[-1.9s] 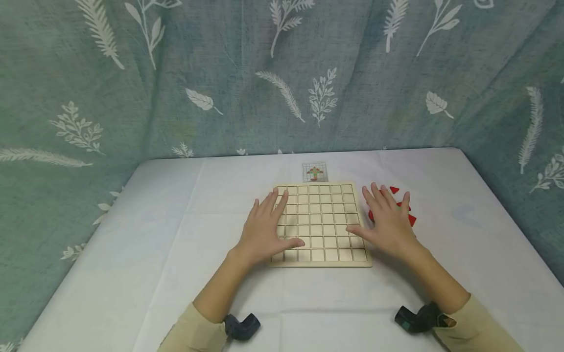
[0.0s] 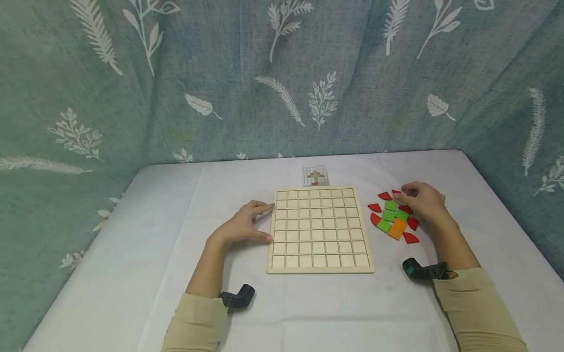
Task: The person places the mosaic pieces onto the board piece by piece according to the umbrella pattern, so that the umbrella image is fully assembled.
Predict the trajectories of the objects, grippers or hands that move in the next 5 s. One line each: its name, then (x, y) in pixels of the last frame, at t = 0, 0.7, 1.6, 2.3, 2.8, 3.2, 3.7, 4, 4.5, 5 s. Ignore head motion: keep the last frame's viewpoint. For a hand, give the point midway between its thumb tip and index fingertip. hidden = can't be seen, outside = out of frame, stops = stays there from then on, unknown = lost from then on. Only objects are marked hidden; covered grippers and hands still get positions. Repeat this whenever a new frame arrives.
small red triangle tile: (396, 192) (395, 186) (374, 178) (349, 177) (331, 184) (317, 195) (315, 202) stops
right hand: (387, 192) (386, 189) (365, 178) (339, 178) (322, 184) (308, 195) (305, 201) (304, 203) (305, 202) (319, 195)

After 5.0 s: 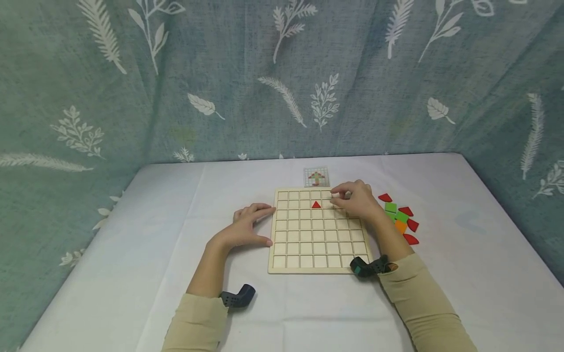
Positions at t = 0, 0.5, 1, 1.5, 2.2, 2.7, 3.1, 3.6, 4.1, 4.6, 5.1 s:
red quarter-circle tile: (375, 209) (375, 209) (375, 209) (374, 207) (374, 206) (371, 202) (373, 207) (367, 208) (370, 206) (359, 198) (344, 195)
right hand: (320, 196) (341, 193) (358, 199) (363, 207) (363, 208) (357, 205) (364, 202) (358, 207) (363, 206) (352, 201) (337, 196)

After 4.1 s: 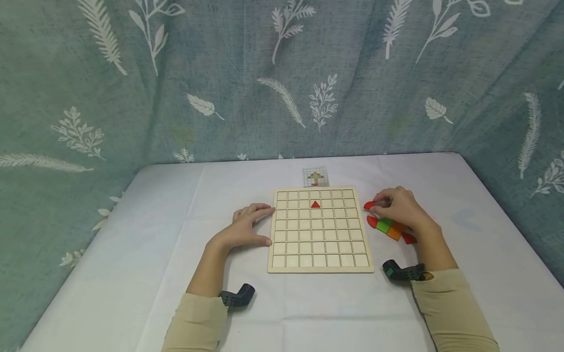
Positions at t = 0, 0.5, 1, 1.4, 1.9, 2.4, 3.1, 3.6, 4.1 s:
red quarter-circle tile: (369, 205) (358, 198) (342, 194) (328, 194) (313, 198) (304, 210) stops
right hand: (361, 206) (351, 200) (336, 196) (320, 196) (306, 202) (296, 211) (297, 213) (308, 210) (328, 206)

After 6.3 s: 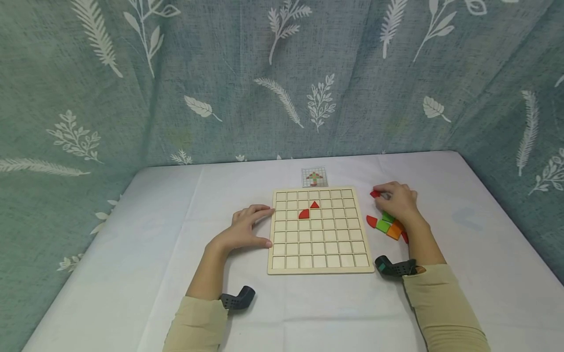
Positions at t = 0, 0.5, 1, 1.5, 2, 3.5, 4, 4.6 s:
red quarter-circle tile: (375, 195) (369, 195) (362, 198) (355, 199) (350, 198) (326, 211) stops
right hand: (365, 193) (358, 195) (350, 199) (343, 201) (338, 200) (314, 212) (315, 214) (329, 209)

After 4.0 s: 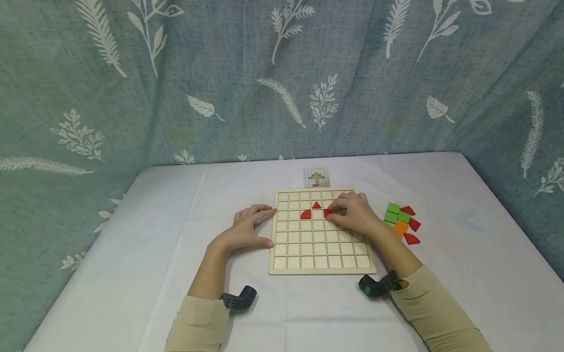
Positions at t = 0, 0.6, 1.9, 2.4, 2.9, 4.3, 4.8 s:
red quarter-circle tile: hidden hidden (370, 220) (369, 218) (371, 213) (335, 206) (315, 211)
right hand: (317, 214) (331, 210) (359, 218) (360, 217) (362, 213) (327, 208) (307, 214)

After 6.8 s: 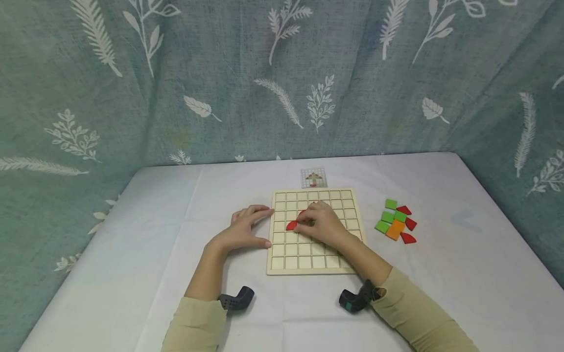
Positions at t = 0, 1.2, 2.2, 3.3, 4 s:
right hand: (285, 226) (319, 214) (363, 214) (394, 239) (389, 244)

